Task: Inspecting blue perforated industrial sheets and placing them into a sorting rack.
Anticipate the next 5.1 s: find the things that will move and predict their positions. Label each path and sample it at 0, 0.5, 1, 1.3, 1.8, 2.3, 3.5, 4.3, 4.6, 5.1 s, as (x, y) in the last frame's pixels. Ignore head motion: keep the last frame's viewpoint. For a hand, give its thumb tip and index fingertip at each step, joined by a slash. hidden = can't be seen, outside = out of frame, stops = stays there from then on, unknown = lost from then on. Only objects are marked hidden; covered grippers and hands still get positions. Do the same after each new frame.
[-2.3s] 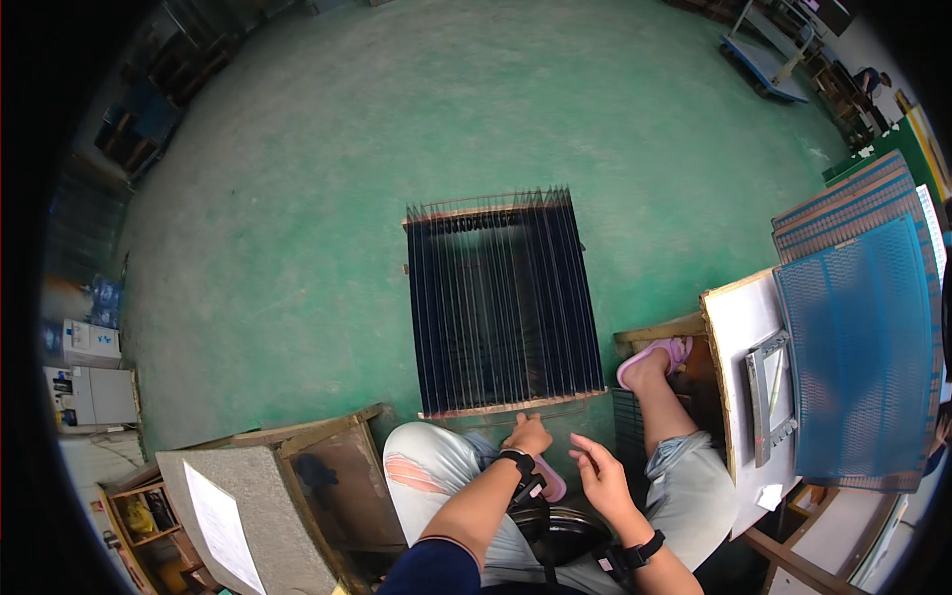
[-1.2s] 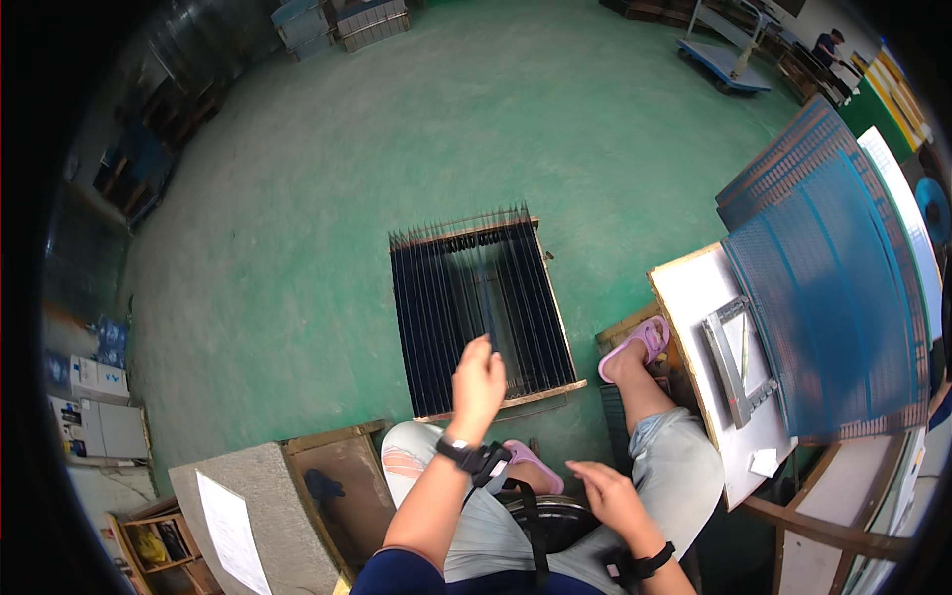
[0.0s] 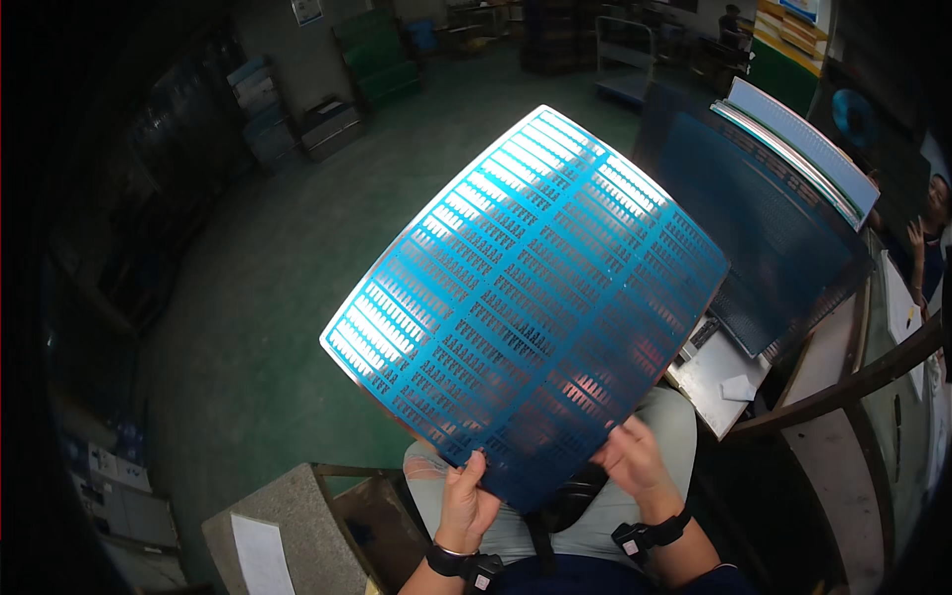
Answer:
blue perforated metal sheet: (533, 302) (559, 350) (564, 366) (554, 358) (548, 366) (565, 378) (531, 323) (541, 286) (524, 272) (536, 369)
left hand: (475, 453)/(478, 428) (420, 438)/(436, 421) (432, 433)/(442, 411) (425, 433)/(432, 411) (402, 434)/(406, 413) (409, 414)/(414, 411) (500, 468)/(510, 440) (404, 450)/(439, 421) (486, 462)/(487, 432) (420, 439)/(418, 408)
right hand: (621, 431)/(607, 404) (749, 386)/(742, 362) (741, 392)/(737, 368) (746, 397)/(728, 384) (727, 380)/(710, 370) (734, 373)/(726, 362) (664, 397)/(648, 376) (658, 414)/(642, 380) (630, 418)/(615, 387) (732, 382)/(712, 371)

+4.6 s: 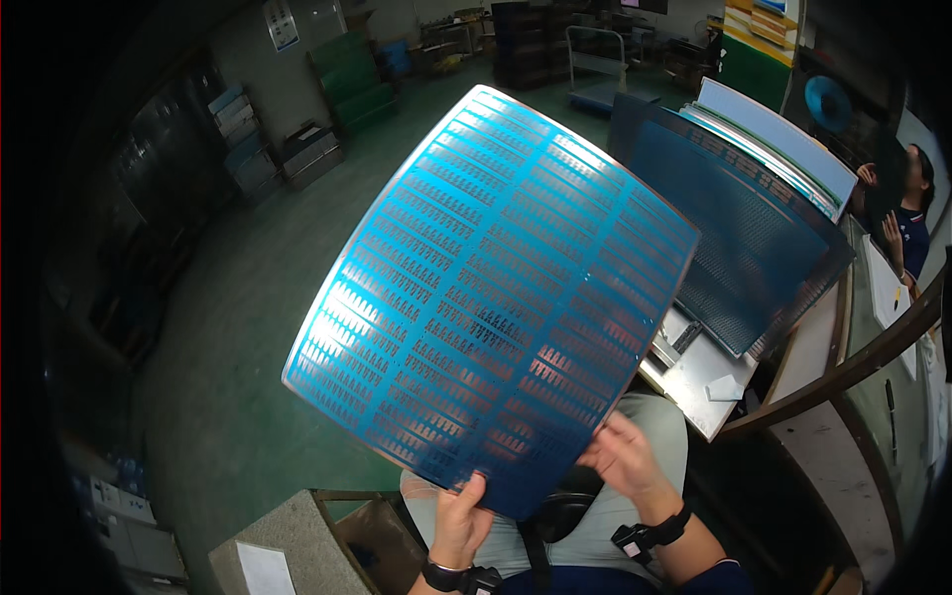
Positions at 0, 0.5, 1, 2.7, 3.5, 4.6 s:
blue perforated metal sheet: (495, 295) (516, 385) (523, 392) (499, 418) (501, 375) (493, 343)
left hand: (472, 477)/(472, 449) (410, 459)/(406, 430) (415, 456)/(408, 432) (362, 454)/(356, 437) (433, 473)/(440, 458) (397, 475)/(417, 450)
right hand: (608, 426)/(592, 398) (712, 382)/(692, 373) (714, 387)/(693, 378) (710, 369)/(693, 354) (682, 380)/(653, 376) (595, 433)/(587, 407)

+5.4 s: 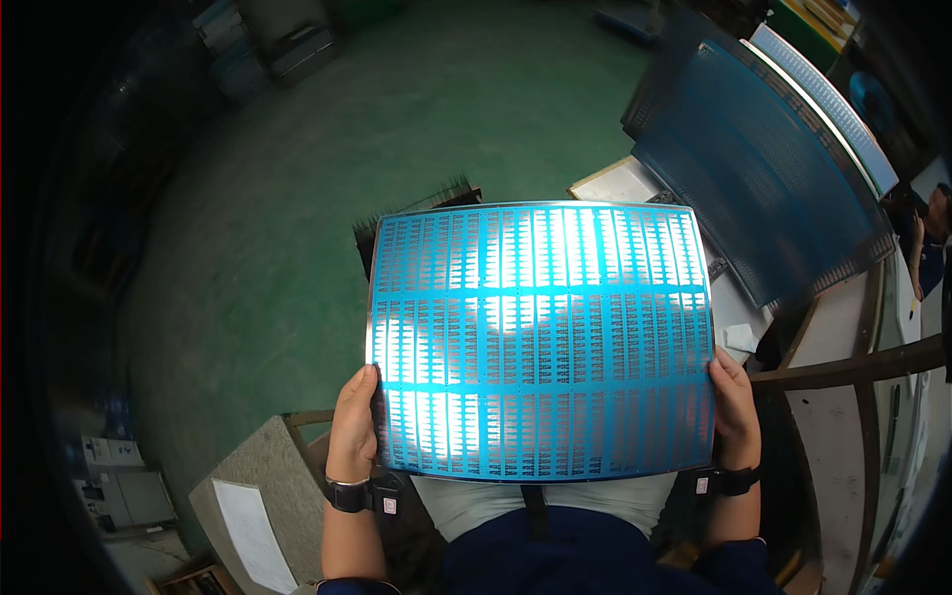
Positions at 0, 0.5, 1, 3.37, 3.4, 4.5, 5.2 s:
blue perforated metal sheet: (541, 339) (551, 311) (553, 307) (554, 326) (554, 325) (546, 339) (516, 330)
left hand: (368, 364)/(393, 360) (423, 496)/(425, 504) outside/(416, 589) (351, 378)/(365, 373) (367, 355)/(378, 350) (339, 368)/(332, 351) (362, 399)/(393, 370)
right hand: (717, 353)/(694, 341) (705, 342)/(681, 330) (687, 339)/(669, 328) (687, 338)/(667, 324) (691, 340)/(672, 326) (721, 338)/(719, 323) (685, 344)/(664, 326)

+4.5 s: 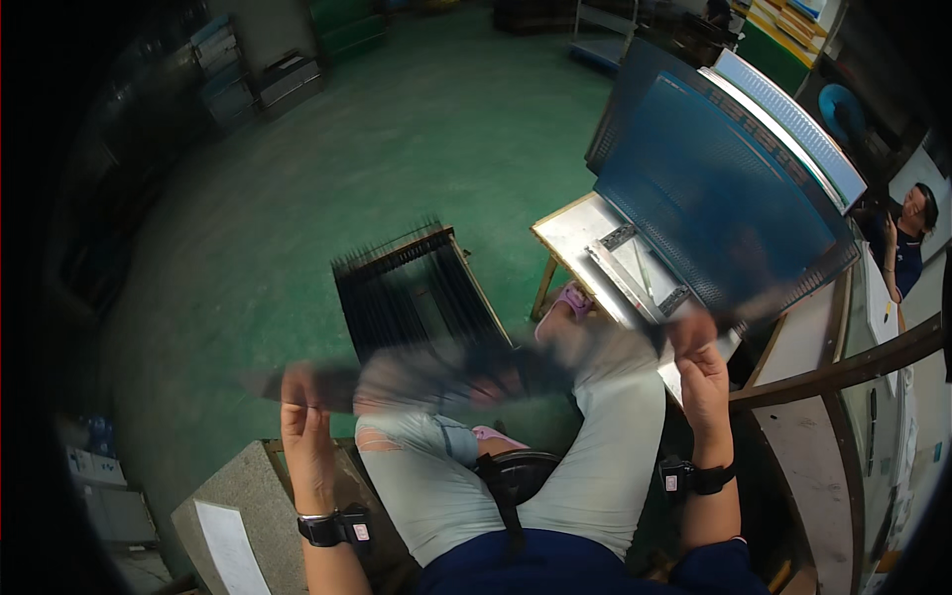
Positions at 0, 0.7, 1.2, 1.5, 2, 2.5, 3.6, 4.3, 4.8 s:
blue perforated metal sheet: (498, 372) (472, 364) (473, 317) (483, 326) (491, 336) (481, 267) (498, 344) (514, 402) (521, 315)
left hand: (309, 399)/(303, 383) (331, 428)/(360, 403) (411, 444)/(412, 414) (382, 434)/(377, 408) (374, 432)/(381, 407) (386, 436)/(403, 402) (317, 424)/(325, 407) (333, 429)/(333, 400) (425, 415)/(425, 404)
right hand: (675, 362)/(672, 348) (640, 370)/(619, 354) (668, 363)/(643, 344) (673, 370)/(643, 351) (666, 375)/(630, 360) (573, 407)/(556, 375) (680, 375)/(673, 345) (686, 350)/(685, 333) (575, 423)/(563, 395)

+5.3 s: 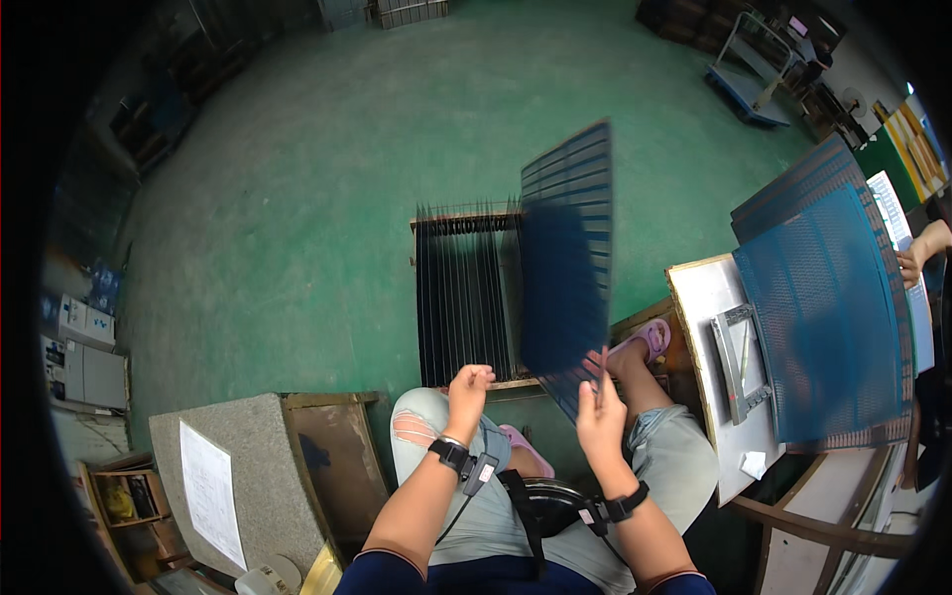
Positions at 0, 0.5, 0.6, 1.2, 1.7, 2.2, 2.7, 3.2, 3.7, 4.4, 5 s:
blue perforated metal sheet: (567, 268) (532, 263) (524, 269) hidden hidden hidden hidden hidden hidden hidden hidden
blue perforated metal sheet: hidden hidden hidden hidden (489, 282) (573, 382) (600, 344) (595, 394) (588, 466) (578, 440) (589, 374)
left hand: (484, 370)/(489, 369) (505, 348)/(509, 331) (503, 350)/(509, 333) (513, 357)/(506, 353) (420, 381)/(416, 396) (375, 458)/(385, 468) (456, 466)/(460, 439) (387, 439)/(404, 417) (382, 457)/(375, 447) (378, 454)/(412, 427) (463, 493)/(471, 452)
right hand: (585, 384)/(599, 358) (554, 327)/(561, 296) (540, 329)/(543, 298) (554, 433)/(549, 412) (604, 422)/(599, 404) (688, 447)/(672, 417) (656, 486)/(651, 460) (752, 467)/(752, 442) (743, 449)/(746, 448) (731, 469)/(714, 438) (744, 477)/(734, 448)

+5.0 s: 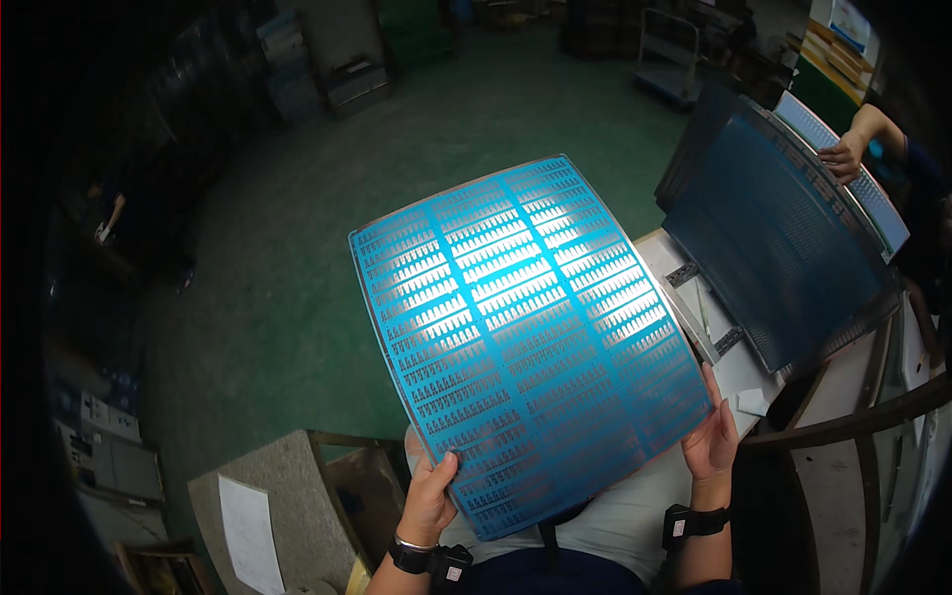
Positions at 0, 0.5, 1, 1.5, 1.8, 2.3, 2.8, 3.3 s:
blue perforated metal sheet: (528, 339) (544, 328) (548, 308) (571, 334) (578, 340) (584, 339) (589, 342) (579, 352)
left hand: (449, 455)/(455, 428) (380, 430)/(423, 408) (461, 453)/(469, 423) (423, 433)/(429, 407) (421, 435)/(426, 408) (424, 434)/(427, 405) (422, 432)/(426, 400) (415, 430)/(420, 401)
right hand: (722, 401)/(700, 377) (667, 427)/(650, 399) (669, 410)/(655, 380) (737, 396)/(734, 366) (739, 398)/(734, 372) (747, 398)/(739, 372) (753, 397)/(745, 371) (739, 396)/(729, 371)

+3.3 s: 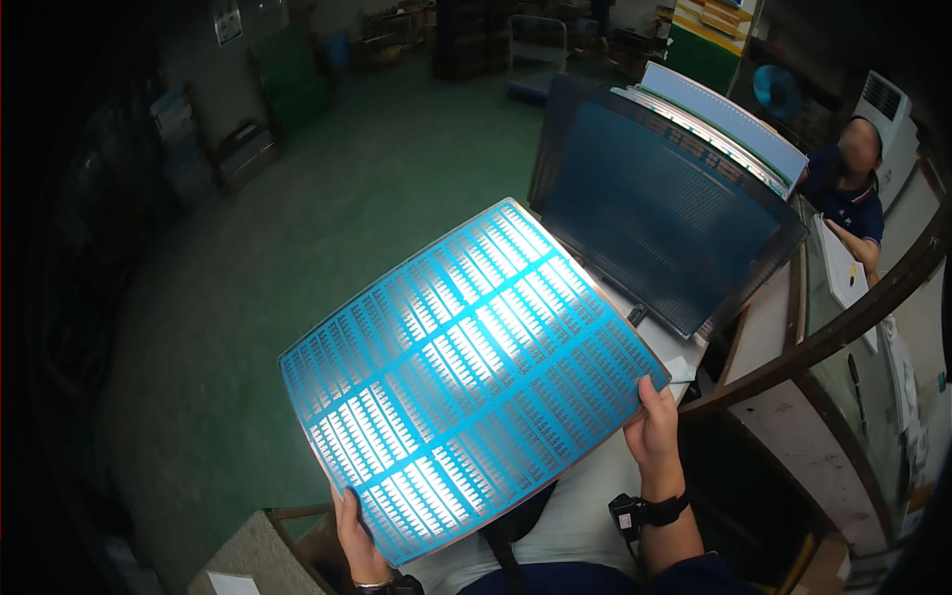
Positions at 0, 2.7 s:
blue perforated metal sheet: (469, 381) (506, 425)
left hand: (347, 489)/(346, 461) (360, 504)/(362, 486)
right hand: (648, 377)/(632, 355) (679, 358)/(641, 355)

